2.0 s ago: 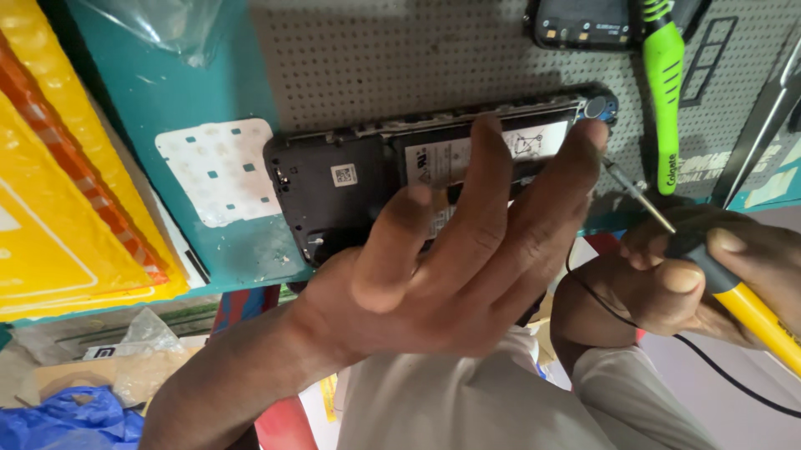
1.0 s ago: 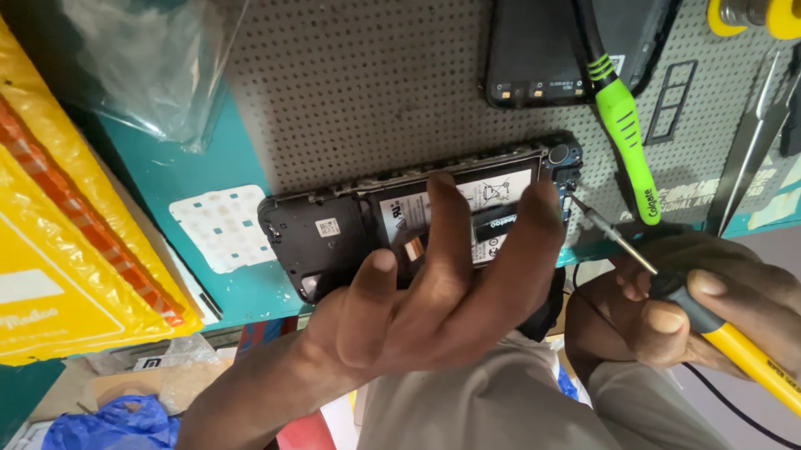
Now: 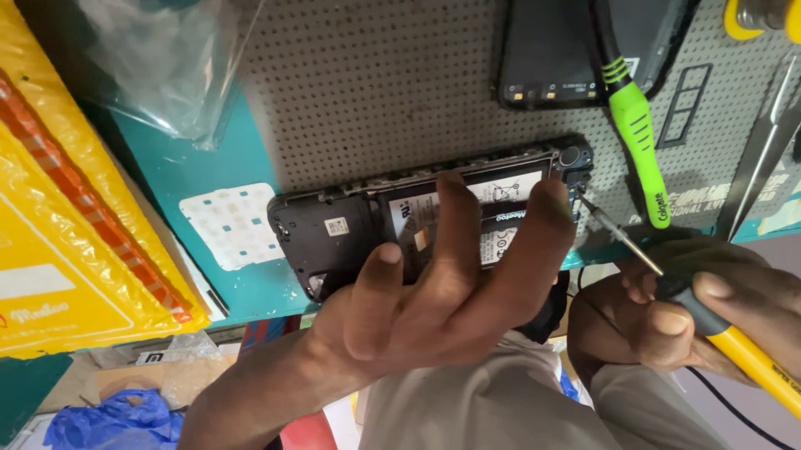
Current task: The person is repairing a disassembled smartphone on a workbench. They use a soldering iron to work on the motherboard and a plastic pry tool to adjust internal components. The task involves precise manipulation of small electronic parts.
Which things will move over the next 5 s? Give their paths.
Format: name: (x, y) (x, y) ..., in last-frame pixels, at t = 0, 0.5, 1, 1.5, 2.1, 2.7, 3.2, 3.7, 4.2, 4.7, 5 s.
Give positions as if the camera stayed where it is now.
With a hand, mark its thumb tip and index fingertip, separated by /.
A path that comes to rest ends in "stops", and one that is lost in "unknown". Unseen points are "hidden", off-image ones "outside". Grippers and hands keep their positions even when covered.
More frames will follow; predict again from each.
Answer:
yellow-handled soldering iron: (702, 316) (711, 317) (707, 317) (720, 324) (714, 324) (702, 317) stops
left hand: (495, 249)/(525, 182) (501, 249)/(525, 199) (494, 244)/(526, 194) (499, 249)/(527, 207) (514, 253)/(540, 195) (517, 256)/(529, 210) (519, 258)/(528, 222) (506, 249)/(526, 206) (502, 250)/(521, 208) (493, 252)/(515, 206) (497, 250)/(510, 201)
right hand: (700, 282)/(653, 287) (710, 283)/(661, 292) (695, 287)/(667, 285) (728, 294)/(676, 299) (671, 325)/(657, 294) (701, 280)/(657, 285) (684, 278)/(651, 279) (682, 294)/(652, 274) (697, 282)/(660, 277) (701, 285)/(653, 282) (700, 285)/(653, 282)

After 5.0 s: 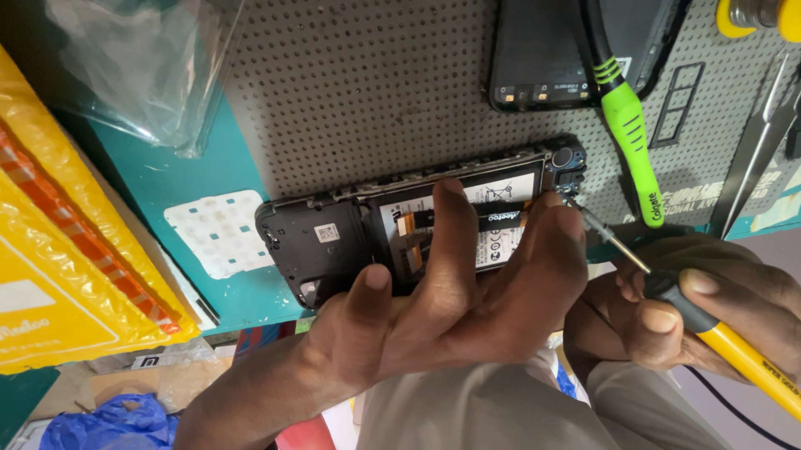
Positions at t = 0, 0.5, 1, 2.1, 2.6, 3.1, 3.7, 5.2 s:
left hand: (493, 249)/(505, 198) (492, 251)/(511, 203) (491, 250)/(513, 204) (494, 260)/(501, 199) (493, 254)/(495, 202) (495, 254)/(508, 200) (494, 257)/(513, 202) (488, 254)/(519, 221)

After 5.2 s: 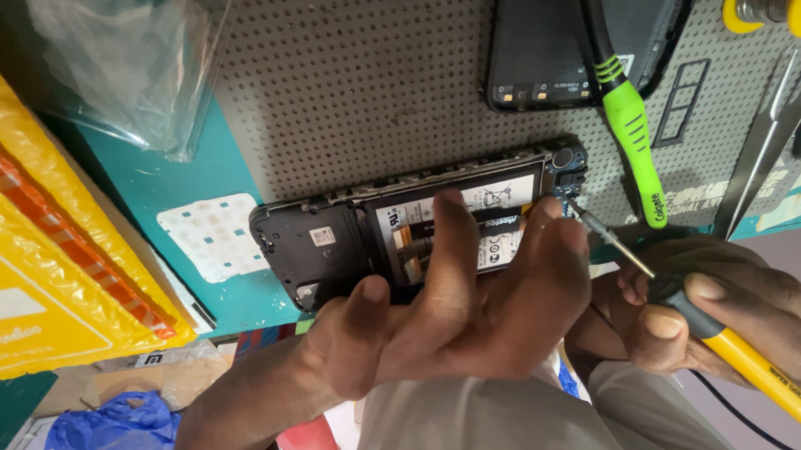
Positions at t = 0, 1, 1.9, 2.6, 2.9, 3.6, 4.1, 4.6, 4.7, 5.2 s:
left hand: (489, 253)/(520, 220) (503, 255)/(504, 215) (472, 260)/(487, 210) (470, 256)/(495, 204) (475, 263)/(493, 211) (467, 268)/(495, 210) (470, 260)/(500, 209) (472, 264)/(496, 210) (474, 264)/(495, 213) (467, 261)/(494, 208)
right hand: (694, 284)/(650, 282) (712, 280)/(653, 288) (688, 281)/(647, 286) (688, 281)/(642, 287) (684, 279)/(643, 286) (692, 286)/(647, 289) stops

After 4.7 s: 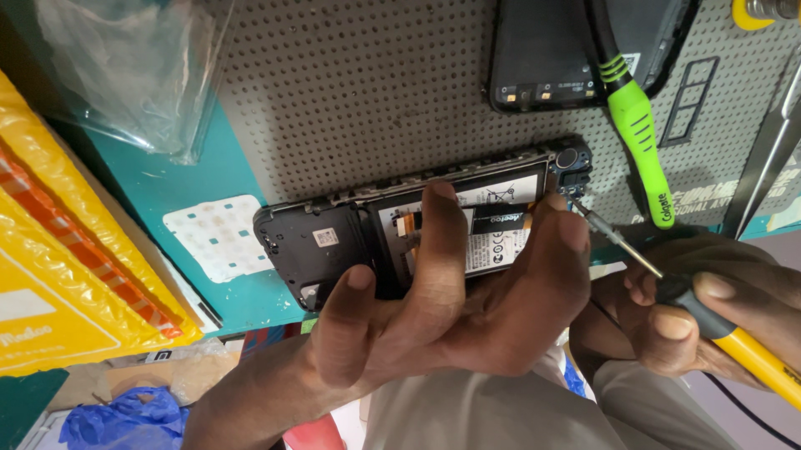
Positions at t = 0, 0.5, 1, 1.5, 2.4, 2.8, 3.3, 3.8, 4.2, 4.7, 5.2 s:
yellow-handled soldering iron: (707, 320) (706, 318) (709, 319) (707, 316) (728, 324) (736, 312) (758, 319) (786, 297) (720, 313) (697, 312) (703, 310)
left hand: (479, 263)/(499, 212) (472, 259)/(498, 206) (481, 264)/(497, 209) (480, 261)/(498, 208) (475, 277)/(498, 222) (489, 279)/(512, 241) (502, 288)/(489, 279) (486, 304)/(496, 282) (480, 270)/(483, 219) (471, 250)/(465, 193) (470, 246)/(455, 205)
right hand: (702, 284)/(654, 289) (703, 284)/(655, 288) (707, 284)/(660, 288) (706, 283)/(657, 286) (731, 304)/(673, 299) (725, 302)/(670, 285) (736, 329)/(787, 279) (743, 308)/outside (676, 329)/(750, 293) (660, 311)/(724, 280) (624, 314)/(720, 277)

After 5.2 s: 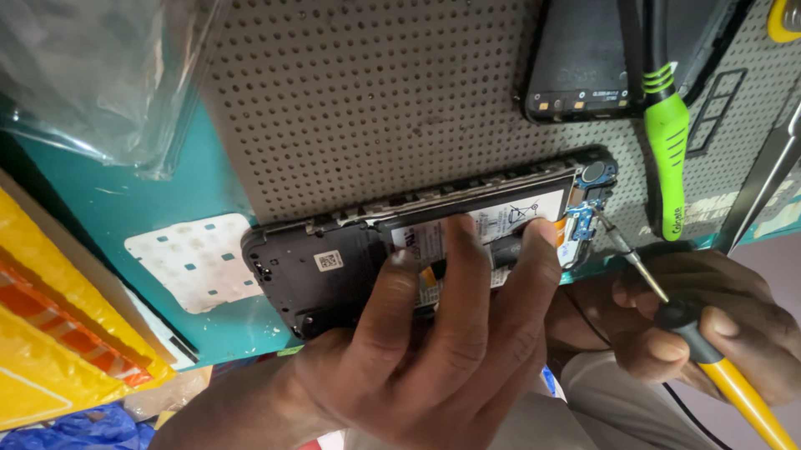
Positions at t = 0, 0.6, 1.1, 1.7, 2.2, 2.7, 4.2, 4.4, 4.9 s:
left hand: (494, 301)/(474, 252) (487, 300)/(463, 254) (486, 300)/(459, 258) (487, 306)/(458, 262) (479, 307)/(477, 248) (488, 308)/(486, 245) (482, 311)/(479, 245) (481, 307)/(482, 242) (485, 308)/(488, 238)
right hand: (617, 341)/(721, 318) (621, 356)/(711, 317) (631, 361)/(708, 322) (702, 321)/(648, 295) (629, 347)/(699, 313) (633, 355)/(718, 321) (640, 358)/(686, 309) (635, 358)/(681, 310) (708, 326)/(654, 298)

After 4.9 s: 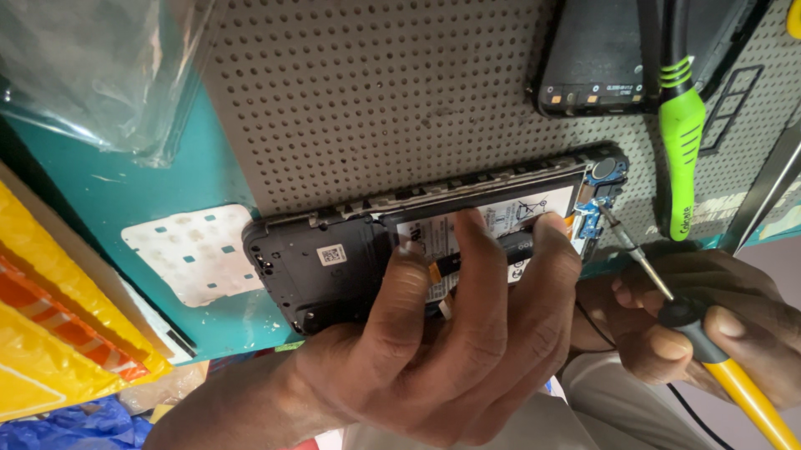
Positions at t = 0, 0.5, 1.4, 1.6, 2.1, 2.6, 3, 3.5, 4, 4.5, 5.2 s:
yellow-handled soldering iron: (703, 344) (703, 346) (699, 346) (703, 347) (700, 349) (697, 351) (688, 352) (687, 348) (681, 348) (678, 347) (671, 346)
left hand: (497, 306)/(502, 234) (500, 308)/(502, 239) (492, 304)/(489, 243) (493, 306)/(490, 244) (504, 280)/(525, 232) (489, 272)/(489, 233) (494, 266)/(485, 237) (485, 267)/(513, 229) (508, 292)/(517, 244) (496, 285)/(510, 238) (495, 287)/(507, 230)
right hand: (711, 328)/(657, 300) (679, 345)/(660, 300) (665, 359)/(670, 310) (677, 346)/(660, 300) (628, 356)/(692, 320) (708, 346)/(667, 309) (708, 330)/(637, 304) (698, 329)/(643, 299) (693, 326)/(632, 299) (686, 325)/(635, 304) (671, 319)/(628, 295)

